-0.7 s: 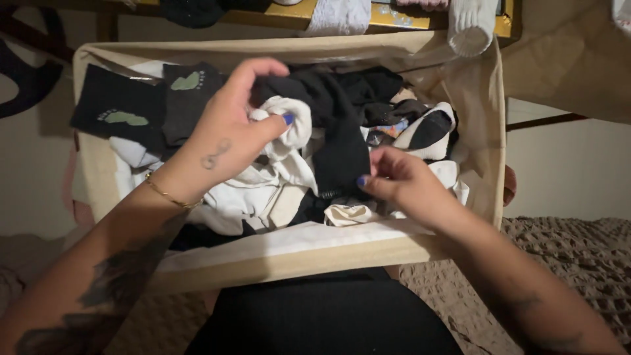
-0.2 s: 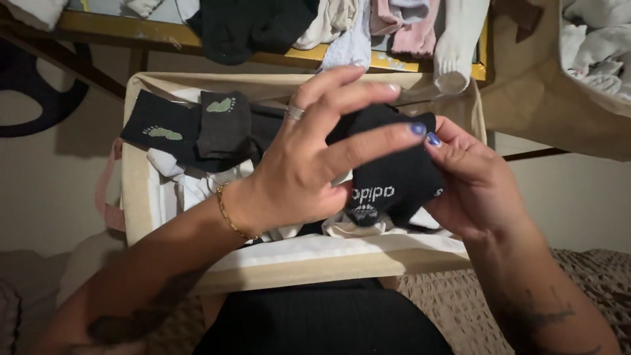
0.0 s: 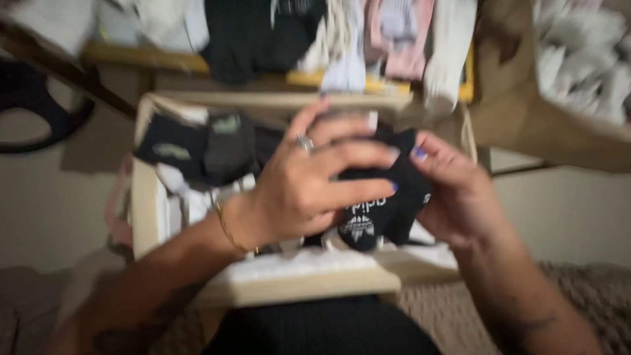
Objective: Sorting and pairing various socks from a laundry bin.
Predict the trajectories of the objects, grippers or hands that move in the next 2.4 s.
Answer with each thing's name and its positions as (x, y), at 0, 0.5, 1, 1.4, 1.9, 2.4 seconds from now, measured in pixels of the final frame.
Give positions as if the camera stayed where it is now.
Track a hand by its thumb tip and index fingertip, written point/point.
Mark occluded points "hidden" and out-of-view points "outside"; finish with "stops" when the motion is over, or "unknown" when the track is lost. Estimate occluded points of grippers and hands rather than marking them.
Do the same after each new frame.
black Adidas sock: (385, 202) (333, 133) (368, 91) (371, 92) (344, 35) (335, 111)
black Adidas sock: hidden outside outside outside outside (297, 103)
left hand: (360, 187)/(393, 187) (327, 131)/(331, 98) outside outside outside (297, 48)/(292, 8)
right hand: (420, 152)/(401, 140) (355, 129)/(339, 100) (407, 58)/(379, 60) (394, 75)/(376, 63) (404, 1)/outside (354, 94)/(352, 68)

